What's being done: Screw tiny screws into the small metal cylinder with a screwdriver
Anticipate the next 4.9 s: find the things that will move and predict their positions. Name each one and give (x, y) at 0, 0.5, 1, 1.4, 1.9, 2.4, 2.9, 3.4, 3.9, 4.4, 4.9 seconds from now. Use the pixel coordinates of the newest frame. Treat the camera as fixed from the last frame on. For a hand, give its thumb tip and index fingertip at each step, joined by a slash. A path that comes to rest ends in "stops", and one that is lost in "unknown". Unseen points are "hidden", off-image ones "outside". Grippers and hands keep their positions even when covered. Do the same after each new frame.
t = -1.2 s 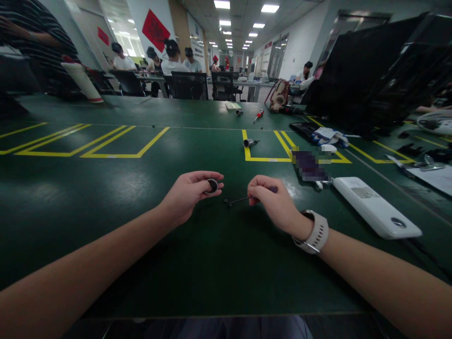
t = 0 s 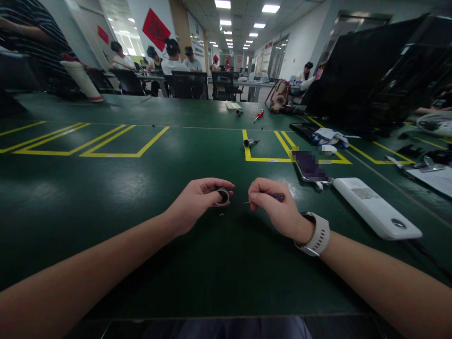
small metal cylinder: (222, 197) (216, 190) (215, 184) (214, 184) (217, 188) (218, 189) (213, 185) (213, 181) (215, 187) (221, 195) (221, 193)
purple-handled screwdriver: (268, 199) (256, 202) (258, 207) (255, 207) (246, 209) (241, 215) (260, 196) (254, 193) stops
tiny dark screw part: (221, 215) (226, 210) (233, 217) hidden hidden hidden hidden hidden hidden hidden hidden
left hand: (229, 196)/(235, 187) (224, 188)/(228, 180) (219, 188)/(222, 175) (220, 185)/(222, 175) (223, 187)/(226, 179) (224, 185)/(227, 178) (220, 183)/(218, 175) (216, 183)/(213, 172) (219, 188)/(215, 177) (225, 194)/(224, 182) (223, 192)/(221, 181)
right hand: (251, 194)/(255, 207) (248, 196)/(250, 208) (249, 202)/(253, 215) (248, 205)/(248, 213) (240, 210)/(236, 216) (236, 217)/(233, 221) (252, 190)/(249, 200) (249, 187)/(248, 195) stops

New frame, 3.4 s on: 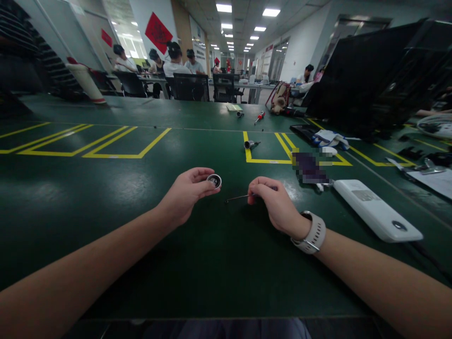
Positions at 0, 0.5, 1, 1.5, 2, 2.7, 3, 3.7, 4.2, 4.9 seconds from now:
small metal cylinder: (214, 182) (216, 188) (223, 195) (222, 194) (218, 183) (221, 189) (221, 191) (220, 191) (216, 184) (212, 189)
purple-handled screwdriver: (255, 194) (255, 195) (257, 196) (256, 193) (255, 204) (251, 207) (248, 211) (246, 211) (260, 204) (261, 198)
left hand: (217, 184)/(215, 173) (221, 189)/(217, 178) (226, 194)/(225, 183) (225, 193)/(223, 182) (221, 186)/(220, 175) (225, 190)/(223, 181) (226, 188)/(223, 183) (226, 187)/(223, 184) (224, 186)/(223, 176) (230, 200)/(217, 188)
right hand: (250, 188)/(249, 196) (249, 189)/(249, 198) (249, 191)/(249, 200) (250, 188)/(250, 197) (247, 198)/(247, 209) (245, 207)/(241, 213) (243, 212)/(239, 218) (243, 213)/(239, 219) (255, 203)/(250, 209) (257, 192)/(252, 202)

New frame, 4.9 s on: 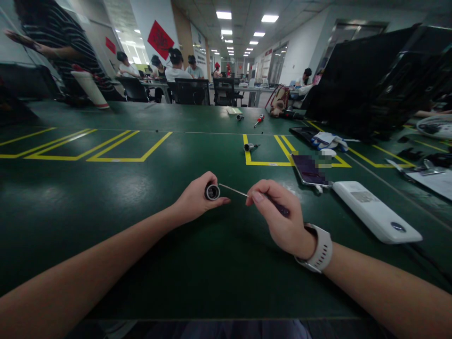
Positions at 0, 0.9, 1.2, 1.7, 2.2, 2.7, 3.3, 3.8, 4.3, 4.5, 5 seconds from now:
small metal cylinder: (213, 191) (217, 202) (218, 203) (218, 203) (220, 207) (217, 201) (218, 204) (219, 204) (216, 200) (219, 204) (217, 200)
purple-handled screwdriver: (258, 200) (252, 200) (251, 212) (248, 199) (250, 215) (246, 198) (245, 204) (250, 212) (246, 199) (249, 207) (247, 197)
left hand: (230, 202)/(217, 190) (226, 203)/(222, 206) (221, 204)/(220, 207) (222, 205)/(222, 207) (218, 207)/(220, 210) (222, 204)/(221, 206) (222, 206)/(222, 208) (220, 206)/(221, 208) (220, 204)/(220, 206) (220, 205)/(220, 208) (224, 205)/(222, 206)
right hand: (255, 194)/(250, 204) (245, 192)/(243, 206) (240, 208)/(238, 220) (248, 190)/(247, 201) (237, 213)/(238, 225) (249, 189)/(247, 199) (246, 194)/(245, 209) (240, 207)/(240, 221) (248, 190)/(245, 201) (240, 201)/(239, 216) (250, 187)/(247, 197)

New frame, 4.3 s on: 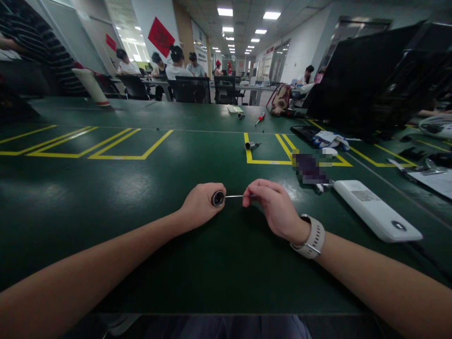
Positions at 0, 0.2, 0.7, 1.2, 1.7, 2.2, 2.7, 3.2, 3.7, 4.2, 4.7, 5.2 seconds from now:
purple-handled screwdriver: (247, 196) (251, 204) (249, 194) (247, 199) (246, 197) (249, 195) (253, 194) (249, 199) (252, 204) (245, 196) stops
right hand: (250, 187)/(247, 198) (242, 198)/(241, 212) (251, 184)/(248, 194) (247, 191)/(244, 204) (248, 188)/(245, 199) (253, 184)/(252, 193) (254, 185)/(255, 194) (244, 193)/(239, 202) (241, 199)/(239, 213) (247, 187)/(243, 195) (248, 187)/(244, 195) (252, 185)/(251, 193)

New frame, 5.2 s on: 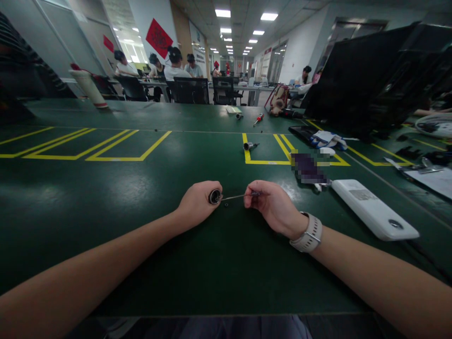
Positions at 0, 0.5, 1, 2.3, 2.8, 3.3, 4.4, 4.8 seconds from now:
purple-handled screwdriver: (246, 195) (251, 196) (246, 194) (247, 194) (248, 194) (248, 194) (250, 186) (236, 197)
left hand: (219, 197)/(217, 200) (219, 196)/(217, 198) (226, 196)/(222, 193) (223, 200)/(224, 202) (220, 201)/(223, 202) (218, 200)/(222, 201) (224, 194)/(219, 188) (226, 196)/(223, 191)
right hand: (250, 185)/(248, 193) (252, 186)/(253, 194) (248, 188)/(246, 198) (250, 186)/(248, 195) (248, 186)/(247, 197) (252, 184)/(252, 193) (242, 188)/(235, 188) (224, 214)/(224, 197)

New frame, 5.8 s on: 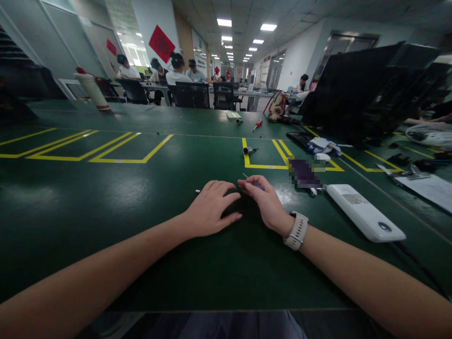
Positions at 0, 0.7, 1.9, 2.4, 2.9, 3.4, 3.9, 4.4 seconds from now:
small metal cylinder: hidden hidden (216, 160) (224, 178) (227, 183) (227, 184) (227, 184) (229, 188)
purple-handled screwdriver: (256, 185) (260, 182) (255, 190) (265, 186) (260, 193) (263, 183) (260, 198) (253, 211)
left hand: (240, 215)/(241, 199) (240, 194)/(238, 193) (222, 169)/(221, 160) (223, 183)/(226, 170) (226, 189)/(230, 174) (226, 189)/(230, 175) (229, 188)/(230, 176) (234, 192)/(233, 178)
right hand: (245, 184)/(248, 182) (251, 185)/(252, 180) (246, 196)/(240, 194) (257, 175)/(261, 190) (248, 192)/(256, 205) (260, 173)/(260, 183) (245, 197)/(244, 202) (239, 212)/(237, 214)

